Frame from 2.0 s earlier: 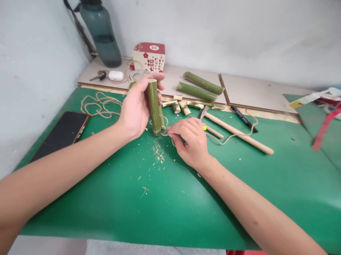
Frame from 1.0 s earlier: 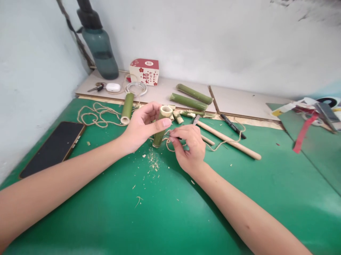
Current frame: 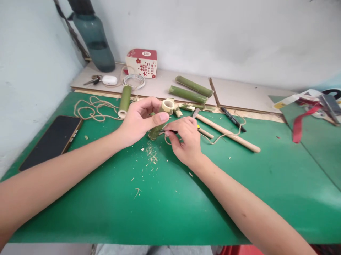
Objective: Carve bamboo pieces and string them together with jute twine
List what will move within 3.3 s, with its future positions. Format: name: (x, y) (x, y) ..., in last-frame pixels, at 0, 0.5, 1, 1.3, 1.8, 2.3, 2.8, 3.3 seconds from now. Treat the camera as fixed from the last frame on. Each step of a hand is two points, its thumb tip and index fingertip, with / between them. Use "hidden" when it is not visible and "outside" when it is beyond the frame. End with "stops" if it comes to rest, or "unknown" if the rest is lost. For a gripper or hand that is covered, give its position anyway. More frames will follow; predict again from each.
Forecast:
green bamboo tube: (160, 120) (162, 121) (148, 116) (141, 116) stops
yellow utility knife: (180, 130) (179, 132) (179, 133) (178, 133) (172, 135) (171, 135) (172, 134) (173, 133)
left hand: (172, 118)/(163, 114) (173, 121)/(162, 115) (163, 100)/(148, 101) (159, 94)/(145, 99) (146, 88)/(144, 100) (152, 93)/(148, 101) (151, 93)/(147, 102) (149, 92)/(145, 100)
right hand: (168, 129)/(165, 132) (167, 130)/(164, 135) (166, 131)/(164, 135) (166, 132)/(163, 137) (158, 137)/(156, 140) (156, 137)/(154, 142) (160, 135)/(157, 142) (161, 134)/(158, 142)

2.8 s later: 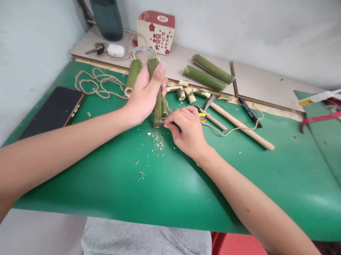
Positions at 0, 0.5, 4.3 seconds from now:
green bamboo tube: (157, 94) (155, 96) outside
yellow utility knife: (184, 120) (185, 119) (205, 120)
right hand: (170, 120)/(166, 127) (172, 119)/(168, 127) (218, 160)/(182, 144)

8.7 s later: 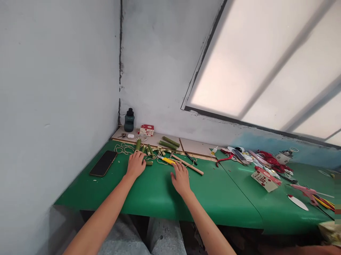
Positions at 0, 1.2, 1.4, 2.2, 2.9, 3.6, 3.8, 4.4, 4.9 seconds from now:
green bamboo tube: (144, 163) (146, 159) (144, 158) (145, 159) (146, 161) (144, 164) (144, 165) (147, 161) (150, 158)
yellow utility knife: (168, 161) (169, 161) (173, 160) (169, 168) (167, 169) (165, 168) (164, 168) (170, 167) (171, 165)
left hand: (148, 160)/(146, 154) (147, 161)/(151, 158) (145, 159)/(148, 157) (147, 160)/(150, 160) (150, 163)/(153, 161) (151, 167)/(155, 163) (151, 168)/(155, 164) (143, 163)/(144, 155) (141, 159)/(142, 152)
right hand: (173, 173)/(172, 165) (169, 164)/(171, 160) (176, 163)/(173, 158) (167, 169)/(165, 167) (164, 170)/(164, 168) (166, 169)/(163, 164) (165, 169)/(163, 165) (168, 167)/(167, 164) (171, 166)/(169, 163)

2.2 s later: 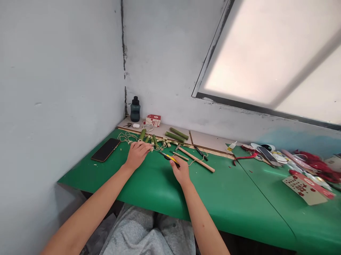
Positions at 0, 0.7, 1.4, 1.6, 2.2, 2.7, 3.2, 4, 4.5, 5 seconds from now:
green bamboo tube: (146, 147) (148, 150) (147, 152) (147, 154) (151, 150) (153, 147) (152, 147) (147, 149) (155, 158) (152, 152)
yellow utility knife: (172, 159) (171, 160) (168, 159) (168, 159) (174, 159) (175, 157) (174, 158) (174, 160) (175, 156) (180, 155)
left hand: (149, 149)/(152, 149) (152, 152)/(156, 151) (154, 157)/(159, 153) (154, 158)/(159, 154) (146, 152)/(148, 144) (143, 147)/(145, 141) (144, 142)/(142, 142) (152, 154)/(147, 152) (152, 161)/(152, 157) (150, 154)/(149, 147)
right hand: (171, 160)/(169, 159) (168, 161)/(168, 160) (169, 160)/(167, 155) (169, 161)/(166, 156) (173, 159)/(172, 156) (175, 158)/(175, 155) (174, 158)/(174, 156) (173, 159)/(174, 157) (177, 156)/(175, 158) (179, 155)/(178, 155)

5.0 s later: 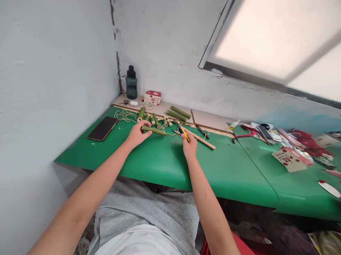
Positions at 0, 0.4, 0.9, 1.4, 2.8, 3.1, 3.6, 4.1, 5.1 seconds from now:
green bamboo tube: (153, 130) (147, 129) (149, 132) (148, 132) (146, 132) (147, 132) (142, 127) (147, 130) (151, 129)
yellow utility knife: (184, 132) (180, 135) (167, 143) (167, 144) (182, 133) (186, 133) (188, 133) (186, 134) (176, 138)
left hand: (152, 132)/(150, 126) (146, 123)/(143, 114) (147, 125)/(148, 119) (147, 125)/(148, 120) (149, 123)/(146, 124) (149, 122)/(148, 125) (152, 126)/(150, 124) (151, 131)/(151, 125) (156, 132)/(156, 133)
right hand: (183, 133)/(181, 133) (178, 135)/(176, 136) (164, 144)/(163, 143) (163, 144)/(162, 144) (181, 135)/(180, 134) (186, 134)/(184, 133) (187, 133)/(186, 134) (185, 133)/(183, 134) (173, 137)/(171, 135)

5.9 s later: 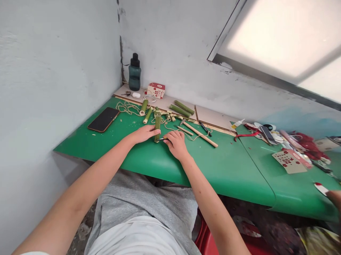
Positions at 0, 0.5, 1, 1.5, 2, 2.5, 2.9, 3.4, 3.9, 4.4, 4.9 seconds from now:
green bamboo tube: (158, 127) (158, 128) (159, 129) (158, 127) (158, 127) (157, 127) (156, 126) (157, 126) (152, 128) (148, 125) (148, 125)
yellow utility knife: (168, 139) (167, 139) (167, 139) (167, 139) (166, 138) (167, 138) (167, 137) (167, 138) (180, 134) (179, 134) (176, 136)
left hand: (161, 131)/(160, 134) (161, 131)/(160, 135) (162, 133)/(161, 135) (161, 131)/(161, 134) (160, 132)/(161, 134) (160, 130)/(159, 134) (160, 129)/(156, 135) (159, 128)/(157, 134) (157, 126)/(155, 123) (156, 126)/(153, 123) (151, 128)/(151, 125)
right hand: (164, 139)/(162, 139) (163, 139)/(161, 138) (164, 140)/(162, 139) (164, 140)/(162, 139) (164, 140)/(162, 139) (166, 138)/(163, 137) (166, 138)/(162, 138) (167, 138)/(164, 138) (176, 135)/(174, 133) (175, 135)/(173, 134) (173, 138)/(171, 136)

